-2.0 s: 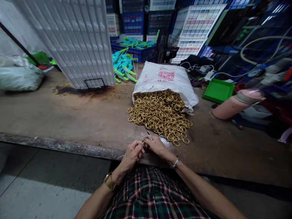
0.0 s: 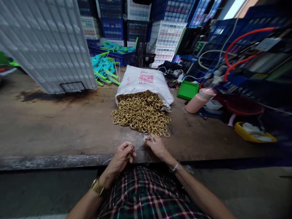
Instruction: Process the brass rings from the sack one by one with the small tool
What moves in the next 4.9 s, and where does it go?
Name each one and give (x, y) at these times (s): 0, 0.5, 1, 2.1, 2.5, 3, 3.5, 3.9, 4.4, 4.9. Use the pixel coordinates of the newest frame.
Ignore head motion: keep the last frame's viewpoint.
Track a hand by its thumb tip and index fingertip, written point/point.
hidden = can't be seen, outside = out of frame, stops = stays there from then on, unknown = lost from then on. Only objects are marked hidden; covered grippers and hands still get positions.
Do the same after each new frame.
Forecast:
small trimming knife: (152, 139) (140, 139) (138, 141) (133, 149) (171, 135) (169, 136) (140, 140) (141, 141) (138, 144) (134, 151)
brass ring: (146, 141) (132, 146) (132, 146) (130, 149) hidden hidden hidden hidden hidden hidden
brass ring: hidden hidden hidden hidden (166, 134) (164, 137) (133, 149) (133, 149) (132, 150) (130, 152)
handful of brass rings: hidden hidden hidden hidden (127, 158) (125, 155) (123, 152) (124, 153) hidden hidden
left hand: (133, 145)/(133, 149) (133, 146)/(133, 146) (132, 145)/(132, 150) (131, 148)/(131, 155) (132, 146)/(133, 150) (128, 145)/(128, 148) (131, 148)/(132, 146) (134, 149)/(135, 150) (132, 148)/(132, 152) (131, 148)/(130, 151)
right hand: (146, 141)/(147, 143) (133, 143)/(134, 145) (133, 143)/(134, 148) (138, 151)/(136, 149) (169, 136)/(169, 134) (167, 136)/(167, 137) (133, 146)/(135, 144) (133, 145)/(135, 147) (132, 146)/(134, 152) (137, 153)/(133, 154)

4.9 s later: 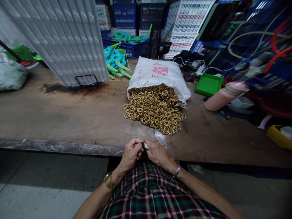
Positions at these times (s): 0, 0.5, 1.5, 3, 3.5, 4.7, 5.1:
small trimming knife: (146, 146) (147, 142) (154, 125) (149, 134) (149, 134) (144, 141) (143, 142)
handful of brass rings: hidden hidden (136, 151) (135, 142) hidden hidden hidden
right hand: (148, 148)/(144, 148) (150, 147)/(146, 144) (154, 126)/(153, 127) (142, 134)/(145, 141) (143, 134)/(146, 141) (147, 144)/(142, 144) (146, 145)/(142, 144)

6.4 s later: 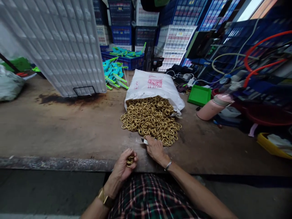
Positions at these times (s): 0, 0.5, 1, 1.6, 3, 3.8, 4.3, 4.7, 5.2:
small trimming knife: (145, 142) (151, 142) (148, 145) (147, 144) (143, 148) (149, 141) (146, 145) (145, 145) (141, 152)
brass ring: hidden (146, 142) (141, 151) (140, 149) (144, 157) hidden hidden hidden hidden
brass ring: hidden hidden hidden hidden hidden (146, 143) (138, 148) (139, 151) (137, 154)
handful of brass rings: (130, 161) (131, 156) (132, 151) hidden (136, 164) (131, 162) hidden hidden hidden
left hand: (133, 149)/(132, 153) (137, 146)/(137, 143) (138, 147)/(139, 150) (140, 149)/(140, 153) (142, 157)/(141, 163) (134, 152)/(134, 154) (138, 148)/(139, 152) (138, 150)/(139, 154) (138, 150)/(138, 156)
right hand: (148, 143)/(145, 141) (145, 144)/(147, 148) (142, 149)/(143, 151) (140, 147)/(143, 151) (146, 152)/(143, 150) (148, 142)/(147, 140) (140, 146)/(141, 148) (140, 145)/(141, 149) (145, 156)/(140, 154)

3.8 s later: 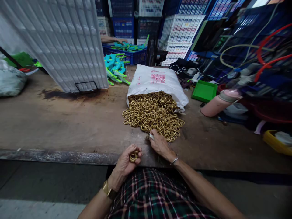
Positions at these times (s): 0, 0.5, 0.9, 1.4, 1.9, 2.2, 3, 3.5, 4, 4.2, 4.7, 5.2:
small trimming knife: (151, 136) (148, 141) (147, 140) (143, 147) (152, 138) (153, 135) (154, 137) (150, 140) (148, 137) (149, 137) (149, 137) (144, 145)
brass ring: (148, 138) (141, 143) (141, 146) (139, 148) hidden hidden hidden hidden hidden hidden hidden hidden
handful of brass rings: (134, 156) hidden hidden hidden (137, 160) (135, 158) (135, 151) (136, 148) (134, 146) (133, 145) (137, 156) (137, 158)
left hand: (137, 146)/(136, 148) (140, 143)/(141, 147) (141, 145)/(141, 149) (141, 145)/(141, 150) (141, 147)/(142, 152) (138, 145)/(139, 150) (141, 141)/(141, 143) (143, 145)/(143, 147) (141, 141)/(141, 145) (141, 141)/(141, 144) (142, 141)/(142, 145) (140, 142)/(140, 146)
right hand: (150, 137)/(149, 135) (142, 141)/(143, 143) (143, 140)/(143, 144) (147, 151)/(142, 149) (155, 141)/(152, 139) (156, 137)/(154, 135) (147, 140)/(149, 142) (144, 142)/(147, 146) (142, 138)/(144, 143) (142, 137)/(144, 142) (143, 139)/(143, 143) (146, 149)/(142, 148)

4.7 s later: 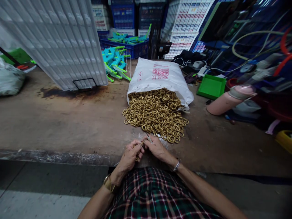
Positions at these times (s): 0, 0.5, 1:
small trimming knife: (150, 139) (145, 146) (145, 148)
right hand: (144, 140)/(144, 144) (147, 150)/(143, 149) (149, 150)/(144, 147)

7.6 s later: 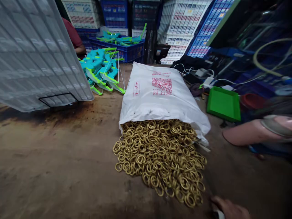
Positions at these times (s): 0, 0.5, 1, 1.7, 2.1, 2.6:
small trimming knife: hidden (219, 203) (203, 161) (189, 149) (168, 136) (165, 150)

